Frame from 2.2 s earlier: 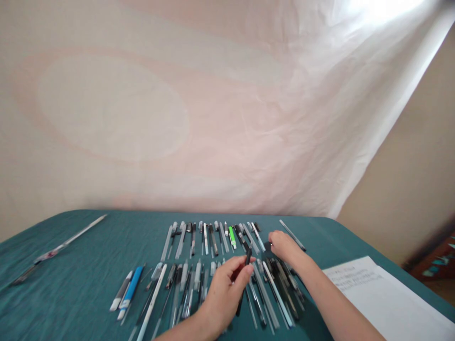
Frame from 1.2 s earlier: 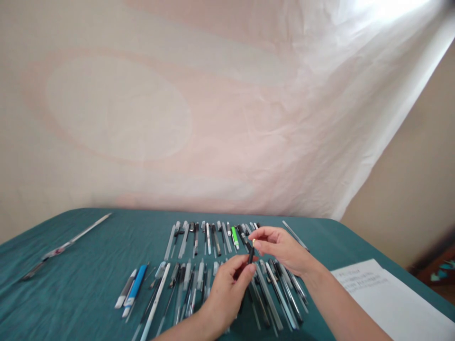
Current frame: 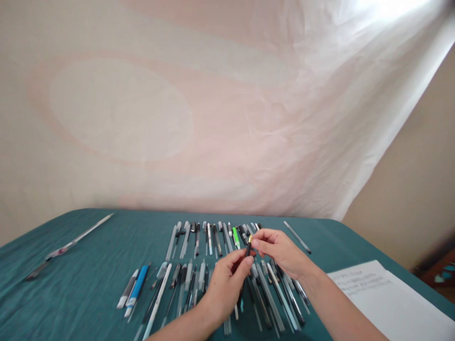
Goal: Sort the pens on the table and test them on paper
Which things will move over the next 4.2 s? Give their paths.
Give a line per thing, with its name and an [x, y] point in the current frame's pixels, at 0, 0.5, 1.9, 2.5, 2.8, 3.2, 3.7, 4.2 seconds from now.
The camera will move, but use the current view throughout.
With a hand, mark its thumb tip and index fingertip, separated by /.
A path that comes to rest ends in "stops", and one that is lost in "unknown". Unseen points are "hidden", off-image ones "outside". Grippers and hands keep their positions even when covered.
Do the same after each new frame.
black pen with gold trim: [247, 258] [247, 262] [247, 266] [257, 296] [315, 274] [341, 276] [345, 261] [391, 289]
left hand: [252, 259]/[258, 253] [254, 259]/[261, 260] [248, 254]/[253, 268] [264, 270]/[262, 290] [284, 318]/[293, 313] [285, 335]/[290, 318] [284, 337]/[291, 321] [285, 331]/[288, 310]
right hand: [254, 243]/[251, 245] [253, 242]/[250, 245] [255, 240]/[247, 238] [271, 279]/[263, 281] [314, 269]/[300, 262] [331, 277]/[324, 273] [333, 257]/[323, 246] [361, 280]/[362, 287]

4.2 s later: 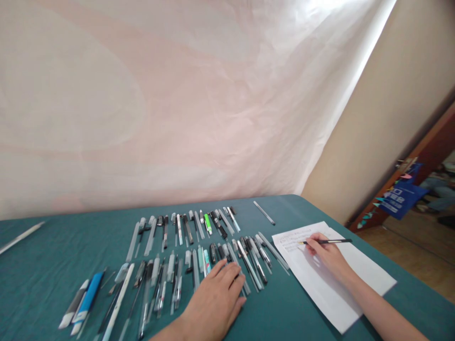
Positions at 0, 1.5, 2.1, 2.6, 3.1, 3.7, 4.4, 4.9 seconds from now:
black pen with gold trim: [327, 242] [328, 242] [283, 227] [237, 209] [245, 220] [237, 260] [236, 265] [236, 270]
black pen cap: hidden hidden hidden hidden [237, 221] [198, 239] [206, 244] [204, 247]
left hand: [246, 299]/[250, 280] [247, 298]/[251, 282] [238, 285]/[240, 270] [232, 278]/[237, 269] [221, 255]/[226, 252] [195, 234]/[198, 236] [202, 238]/[205, 240] [205, 243]/[206, 241]
right hand: [308, 240]/[309, 245] [310, 240]/[313, 248] [271, 223]/[266, 222] [236, 211]/[235, 206] [238, 224]/[239, 217] [227, 246]/[218, 239] [220, 256]/[219, 255] [220, 259]/[220, 258]

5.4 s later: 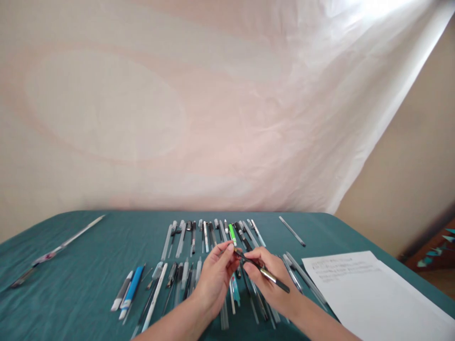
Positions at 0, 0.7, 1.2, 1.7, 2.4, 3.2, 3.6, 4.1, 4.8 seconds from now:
black pen with gold trim: [263, 271] [291, 215] [299, 230] [297, 230] [286, 231] stops
light blue pen with white grip: [259, 234] [259, 234] [259, 234] [259, 234] [259, 233] [261, 230] [237, 247] [253, 256] [253, 258]
left hand: [233, 246]/[232, 244] [248, 271]/[251, 257] [248, 288]/[260, 284] [248, 285]/[258, 279] [239, 276]/[250, 271] [246, 262]/[248, 255] [238, 245]/[238, 251] [209, 223]/[212, 223] [211, 224]/[215, 224]
right hand: [250, 267]/[247, 263] [302, 226]/[301, 230] [306, 236]/[308, 242] [305, 235]/[306, 238] [260, 232]/[260, 228] [263, 235]/[263, 237] [239, 257]/[242, 258] [266, 265]/[264, 268] [265, 265]/[264, 269]

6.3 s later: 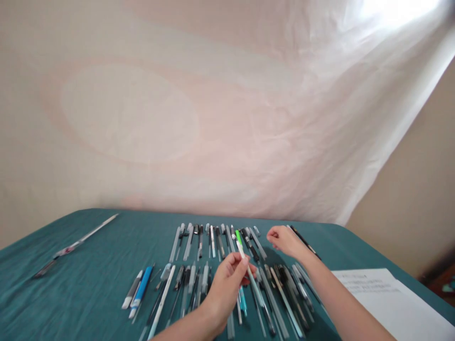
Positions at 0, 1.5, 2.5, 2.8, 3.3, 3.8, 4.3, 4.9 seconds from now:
light blue pen with white grip: [250, 273] [255, 273] [249, 262] [247, 264] [243, 276] stops
left hand: [247, 258]/[251, 264] [260, 273]/[267, 267] [253, 263]/[257, 257] [251, 262]/[255, 257] [250, 260]/[254, 260] [249, 258]/[253, 259] [252, 262]/[252, 262] [252, 262]/[251, 262]
right hand: [270, 237]/[269, 241] [270, 245]/[264, 239] [266, 248]/[255, 238] [254, 245]/[248, 247] [252, 241]/[248, 243] [252, 241]/[248, 246] [254, 239]/[245, 242] [251, 241]/[248, 245]

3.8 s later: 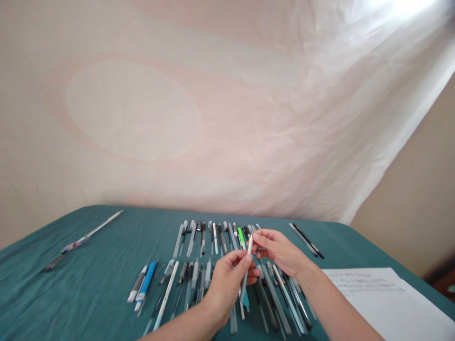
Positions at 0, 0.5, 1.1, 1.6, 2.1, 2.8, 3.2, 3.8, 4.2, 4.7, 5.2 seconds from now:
light blue pen with white grip: [245, 273] [246, 274] [245, 273] [245, 273] [248, 282] [404, 287] [409, 296] [404, 294] stops
left hand: [252, 254]/[256, 256] [255, 259]/[255, 258] [255, 258]/[253, 258] [255, 259]/[253, 260] [259, 259]/[249, 256] [284, 322]/[285, 313] [283, 324]/[284, 316] stops
right hand: [255, 237]/[250, 243] [256, 236]/[248, 239] [254, 238]/[251, 242] [251, 237]/[246, 240] [258, 260]/[246, 256] [368, 280]/[369, 286] [376, 288]/[381, 300] [373, 289]/[376, 297] stops

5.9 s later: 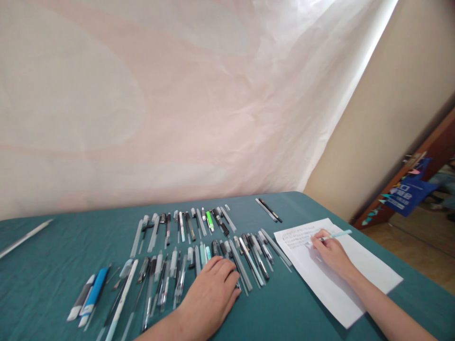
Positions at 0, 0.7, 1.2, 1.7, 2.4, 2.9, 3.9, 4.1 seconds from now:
light blue pen with white grip: [330, 237] [336, 235] [237, 212] [237, 212] [241, 261] [240, 265] [233, 277] [232, 270]
clear pen cap: [227, 207] [227, 207] [230, 209] [227, 211] [202, 237] [205, 241] stops
left hand: [241, 289]/[243, 283] [240, 292]/[244, 281] [236, 289]/[237, 279] [224, 268]/[229, 255] [195, 234]/[201, 236] [198, 236]/[203, 241] [205, 245]/[207, 242] [203, 242]/[206, 240]
right hand: [313, 239]/[317, 245] [313, 233]/[315, 240] [231, 211]/[230, 209] [228, 214]/[228, 208] [225, 248]/[216, 238] [223, 256]/[219, 259] [217, 263]/[210, 264] [215, 261]/[211, 262]

